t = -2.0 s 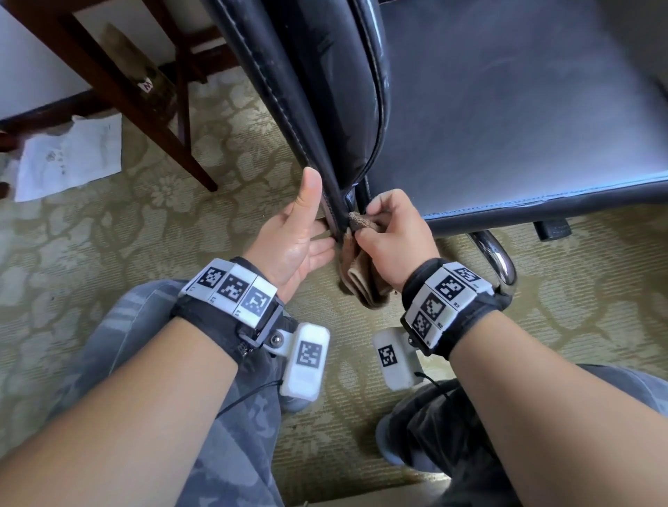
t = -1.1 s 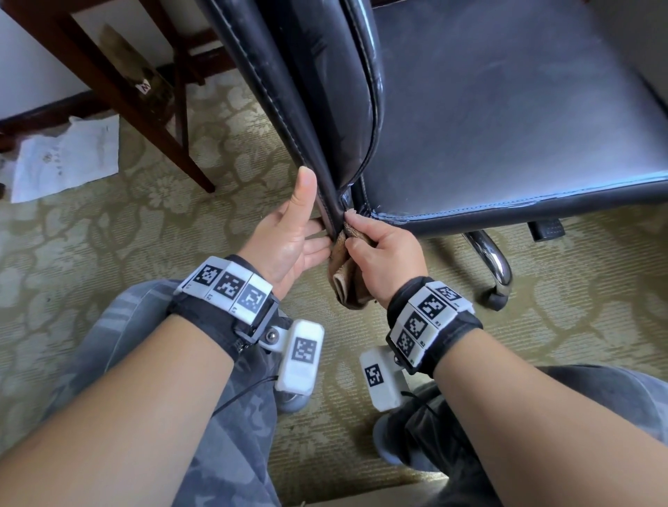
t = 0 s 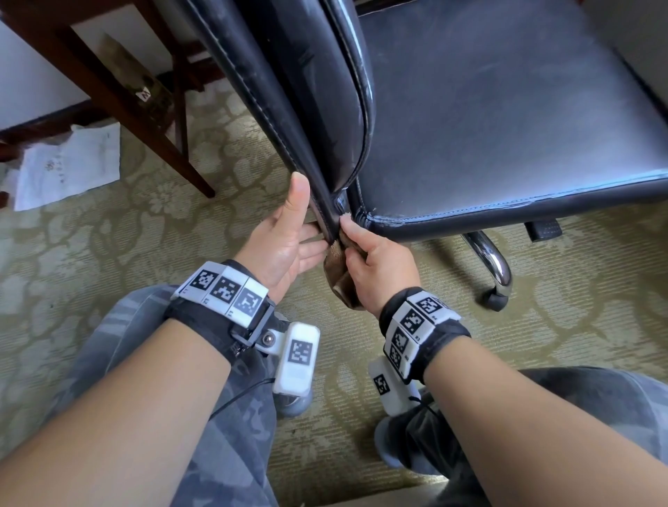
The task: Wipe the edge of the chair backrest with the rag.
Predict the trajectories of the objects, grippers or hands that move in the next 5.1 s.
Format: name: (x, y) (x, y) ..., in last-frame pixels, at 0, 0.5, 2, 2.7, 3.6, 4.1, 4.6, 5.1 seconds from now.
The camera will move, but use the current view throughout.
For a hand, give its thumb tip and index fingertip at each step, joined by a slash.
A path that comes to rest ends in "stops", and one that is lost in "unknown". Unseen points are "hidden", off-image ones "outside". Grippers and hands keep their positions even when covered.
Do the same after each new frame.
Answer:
brown rag: (339, 268) (334, 270) (338, 264) (341, 264) (346, 280) (346, 270) (349, 260) (349, 255)
left hand: (310, 180)/(338, 195) (304, 173)/(337, 196) (304, 171)/(337, 196) (305, 178)/(341, 201) (320, 177)/(326, 187) (322, 181)/(336, 191) (322, 176)/(339, 186) (320, 177)/(344, 189)
right hand: (351, 246)/(340, 215) (345, 247)/(338, 209) (356, 240)/(340, 210) (356, 242)/(338, 213) (354, 252)/(343, 231) (360, 238)/(350, 213) (354, 234)/(342, 209) (359, 227)/(344, 198)

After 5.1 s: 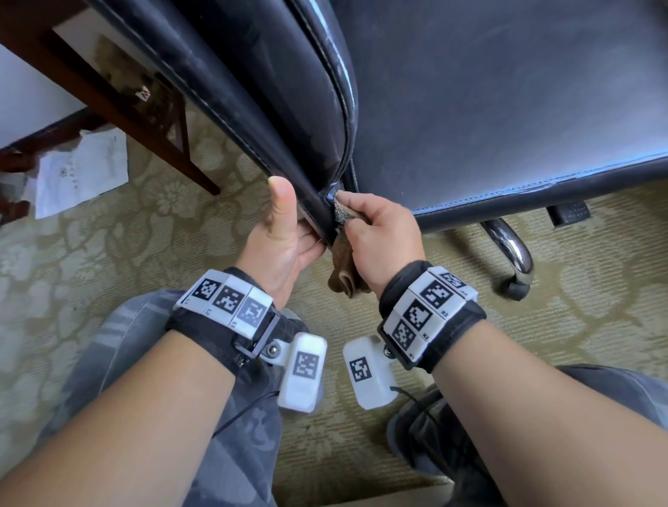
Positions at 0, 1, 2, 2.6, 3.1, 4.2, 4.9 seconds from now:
right hand: (352, 225)/(335, 194) (354, 219)/(357, 179) (363, 226)/(350, 187) (364, 205)/(359, 178) (346, 214)/(339, 185) (354, 214)/(342, 185) (365, 228)/(350, 201)

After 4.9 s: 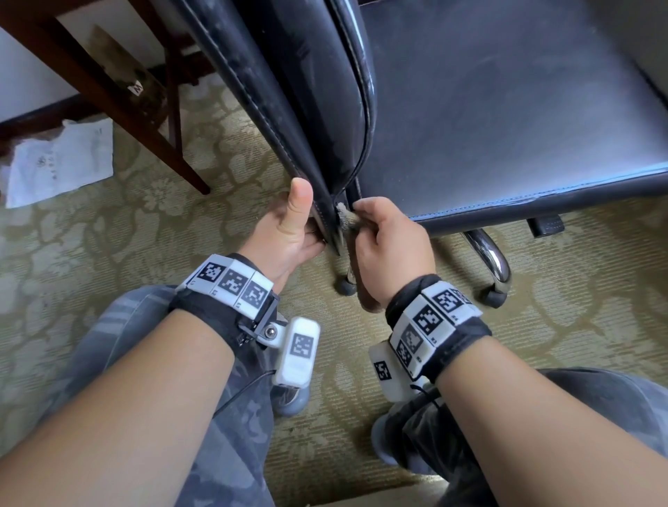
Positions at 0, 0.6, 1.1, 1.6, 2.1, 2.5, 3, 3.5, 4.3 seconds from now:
brown rag: (354, 256) (348, 247) (349, 242) (355, 290) (344, 262) (346, 267) (342, 263) (351, 278) (407, 295)
left hand: (310, 177)/(325, 187) (321, 184)/(340, 197) (318, 179)/(334, 189) (310, 180)/(323, 183) (312, 181)/(339, 191) (340, 199)/(342, 202) (340, 199)/(338, 209) (336, 208)/(335, 208) (321, 201)/(285, 222)
right hand: (367, 229)/(354, 204) (371, 211)/(379, 179) (366, 211)/(371, 189) (368, 265)/(364, 253) (354, 235)/(351, 215) (357, 250)/(357, 236) (351, 247)/(339, 221) (353, 251)/(339, 227) (412, 267)/(389, 242)

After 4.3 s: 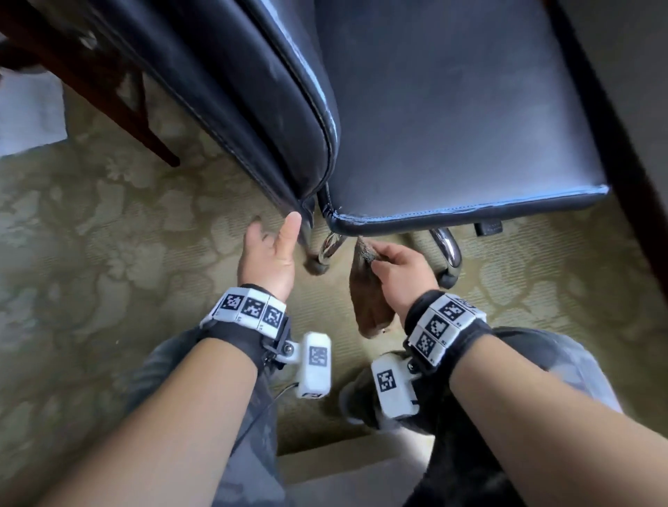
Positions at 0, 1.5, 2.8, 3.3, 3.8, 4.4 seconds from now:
brown rag: (367, 290) (435, 276) (313, 315) (315, 299) (317, 255) (307, 254)
left hand: (296, 210)/(261, 217) (311, 231)/(355, 230) (293, 301)/(293, 295) (293, 283)/(296, 285) (268, 258)/(271, 263) (231, 249)/(272, 247)
right hand: (374, 265)/(355, 244) (456, 254)/(440, 236) (316, 292)/(303, 281) (323, 272)/(302, 252) (312, 272)/(309, 256) (329, 270)/(310, 255)

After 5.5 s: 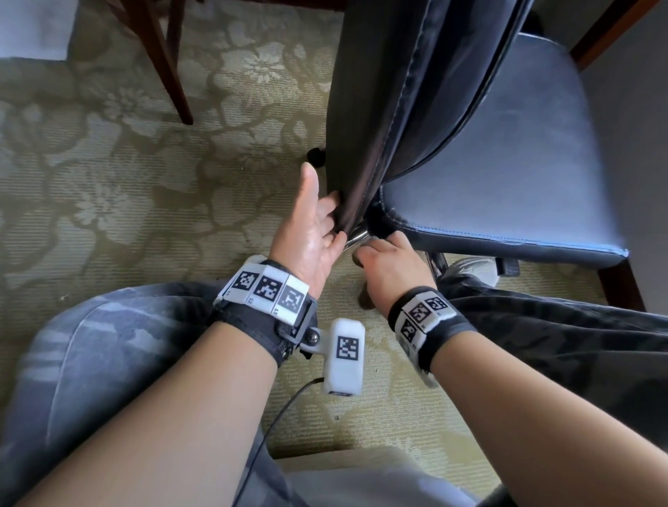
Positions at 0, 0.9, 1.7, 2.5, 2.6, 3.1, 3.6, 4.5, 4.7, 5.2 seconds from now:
brown rag: (364, 274) (357, 257) (361, 235) (365, 236) (365, 236) (357, 242) (363, 239) (386, 300) (405, 298) (425, 307)
left hand: (308, 167)/(337, 197) (304, 156)/(347, 192) (304, 154)/(352, 188) (303, 151)/(348, 194) (304, 151)/(349, 194) (305, 152)/(350, 193) (305, 154)/(353, 197) (307, 177)/(335, 207) (349, 239)/(354, 242) (410, 286)/(411, 284)
right hand: (371, 270)/(359, 261) (365, 242)/(362, 238) (373, 224)/(370, 195) (385, 240)/(365, 219) (389, 239)/(364, 211) (369, 242)/(359, 236) (379, 253)/(365, 236) (408, 277)/(412, 239) (430, 290)/(438, 236) (444, 282)/(447, 242)

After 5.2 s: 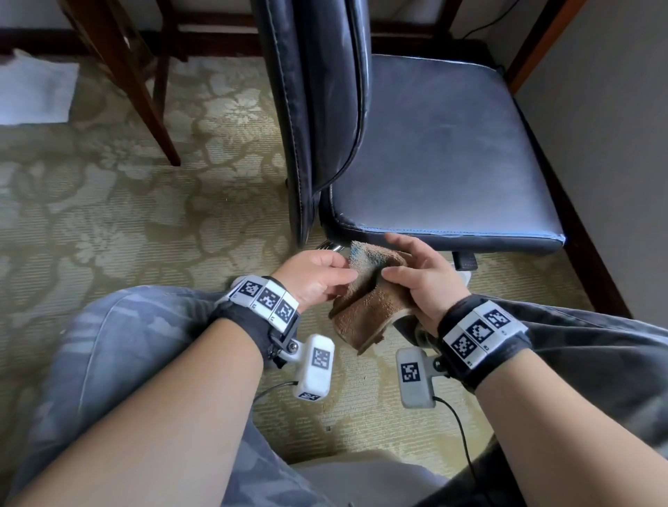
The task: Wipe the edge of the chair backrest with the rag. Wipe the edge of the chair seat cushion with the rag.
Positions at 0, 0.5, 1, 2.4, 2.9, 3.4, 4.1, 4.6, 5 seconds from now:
brown rag: (369, 296) (365, 274) (369, 278) (331, 227) (340, 225) (363, 253) (408, 242) (420, 240) (391, 235)
left hand: (356, 279)/(355, 277) (354, 262)/(355, 257) (346, 251)/(352, 253) (315, 251)/(315, 252) (310, 248)/(308, 248) (312, 241)/(309, 253) (378, 261)/(393, 213) (370, 248)/(382, 197) (364, 247)/(377, 195)
right hand: (383, 272)/(384, 238) (380, 259)/(370, 252) (365, 252)/(370, 227) (334, 248)/(324, 220) (343, 240)/(338, 219) (367, 244)/(365, 224) (411, 258)/(408, 233) (423, 253)/(419, 228) (393, 249)/(385, 230)

